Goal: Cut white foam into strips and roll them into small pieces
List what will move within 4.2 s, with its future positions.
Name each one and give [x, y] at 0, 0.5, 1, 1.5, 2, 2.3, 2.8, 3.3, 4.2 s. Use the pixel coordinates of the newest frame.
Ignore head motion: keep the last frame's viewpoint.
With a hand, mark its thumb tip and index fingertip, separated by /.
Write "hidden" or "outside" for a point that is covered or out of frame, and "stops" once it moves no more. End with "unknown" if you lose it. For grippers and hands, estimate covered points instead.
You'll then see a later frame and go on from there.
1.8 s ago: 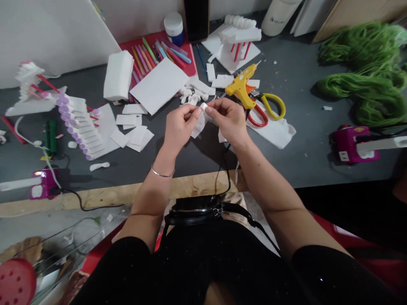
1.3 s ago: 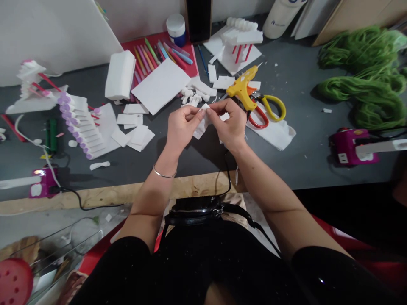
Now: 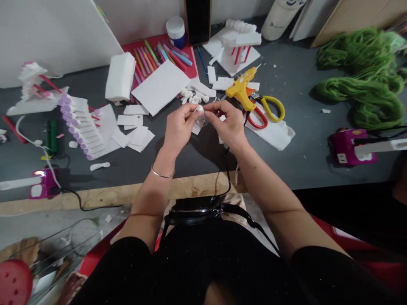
left hand: [205, 110]/[202, 113] [205, 111]/[200, 114] [204, 109]/[200, 118] [202, 104]/[200, 119] [203, 107]/[202, 113] [204, 107]/[201, 114] [208, 108]/[206, 113] [202, 108]/[201, 104] [205, 110]/[202, 117]
right hand: [203, 113]/[201, 112] [202, 114]/[202, 114] [206, 110]/[205, 114] [207, 108]/[209, 113] [207, 109]/[207, 113] [205, 110]/[207, 115] [207, 111]/[210, 117] [207, 113]/[202, 104] [204, 110]/[206, 112]

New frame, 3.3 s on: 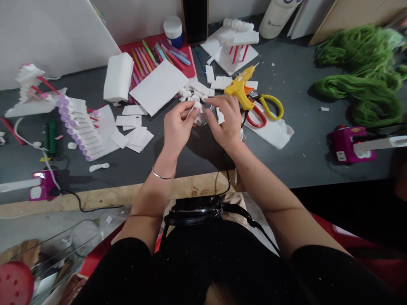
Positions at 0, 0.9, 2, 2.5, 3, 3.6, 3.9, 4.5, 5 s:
small white rolled piece: [198, 108] [202, 108] [200, 107] [202, 105] [205, 104] [200, 120] [202, 119] [202, 117] [200, 121]
left hand: [201, 107]/[200, 104] [204, 109]/[201, 117] [204, 110]/[204, 105] [200, 108]/[200, 115] [204, 111]/[204, 111] [203, 118]/[196, 122] [204, 119]/[197, 123] [198, 121]/[203, 119] [198, 122]/[199, 130]
right hand: [205, 113]/[201, 103] [203, 109]/[205, 112] [204, 110]/[201, 107] [203, 109]/[205, 114] [204, 108]/[206, 113] [196, 126]/[197, 117] [194, 123]/[200, 120] [196, 121]/[198, 117] [197, 125]/[194, 122]

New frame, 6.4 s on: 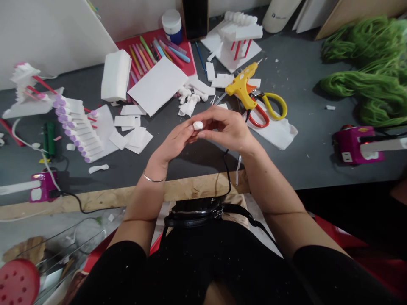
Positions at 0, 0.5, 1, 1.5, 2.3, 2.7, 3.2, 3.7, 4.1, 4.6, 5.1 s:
small white rolled piece: [198, 125] [198, 128] [201, 125] [200, 126] [199, 118] [198, 118] [200, 119] [198, 117] stops
left hand: [195, 125]/[204, 128] [203, 126]/[193, 138] [199, 123]/[197, 134] [201, 118]/[199, 131] [196, 115]/[195, 131] [199, 117]/[195, 130] [202, 120]/[194, 133] [197, 114]/[196, 128] [196, 117]/[195, 115] [193, 120]/[196, 120] [194, 122]/[198, 119]
right hand: [196, 136]/[190, 125] [195, 142]/[187, 122] [195, 128]/[196, 126] [197, 129]/[193, 125] [195, 121]/[196, 117] [195, 125]/[193, 113] [195, 123]/[195, 121] [195, 122]/[194, 115] [196, 120]/[195, 117] [193, 120]/[199, 118] [192, 119]/[199, 117]

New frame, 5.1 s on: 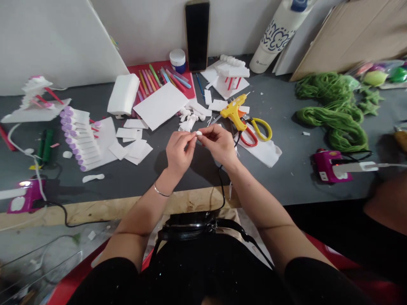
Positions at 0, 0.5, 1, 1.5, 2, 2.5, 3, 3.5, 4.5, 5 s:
small white rolled piece: [198, 134] [196, 146] [197, 148] [191, 137] [193, 138] [194, 139] [195, 135] stops
left hand: [195, 139]/[198, 137] [198, 144]/[191, 144] [203, 146]/[202, 143] [194, 137]/[189, 137] [198, 139]/[196, 137] [198, 140]/[196, 139] [190, 133]/[195, 127] [196, 137]/[199, 135] [199, 140]/[195, 134] [196, 135]/[194, 134]
right hand: [194, 136]/[199, 135] [196, 144]/[195, 141] [194, 146]/[207, 133] [193, 142]/[193, 138] [191, 143]/[195, 143] [193, 141]/[196, 142] [194, 138]/[196, 139] [193, 140]/[196, 140] [196, 139]/[194, 139] [196, 137]/[195, 140]

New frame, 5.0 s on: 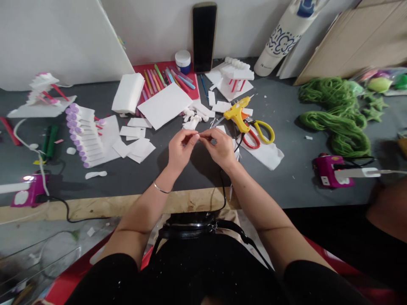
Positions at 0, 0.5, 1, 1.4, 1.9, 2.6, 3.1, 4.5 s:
small white rolled piece: [198, 135] [198, 136] [197, 137] [199, 132] [188, 121] [185, 114] hidden hidden
left hand: [199, 135]/[197, 134] [202, 134]/[197, 136] [199, 130]/[199, 136] [197, 126]/[202, 132] [190, 123]/[192, 120] [185, 118]/[185, 118] [193, 122]/[191, 121] [187, 119]/[189, 119]
right hand: [199, 137]/[198, 140] [202, 136]/[199, 140] [201, 137]/[198, 141] [202, 134]/[201, 135] [209, 129]/[205, 127] [215, 124]/[210, 123] stops

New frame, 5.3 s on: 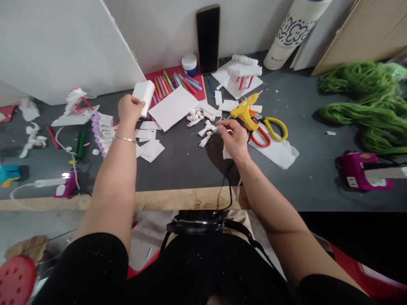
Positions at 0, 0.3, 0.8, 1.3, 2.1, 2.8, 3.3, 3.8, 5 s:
white folded sheet: [144, 93] [143, 96] [139, 84] [130, 61] [200, 137] [202, 152] [201, 147] [194, 144] [185, 139]
right hand: [219, 126]/[215, 126] [219, 126]/[215, 126] [220, 126]/[215, 126] [214, 126]/[213, 126] [204, 136]/[207, 137] [207, 139]/[209, 140] [212, 133]/[213, 135] [259, 124]/[262, 126] unknown

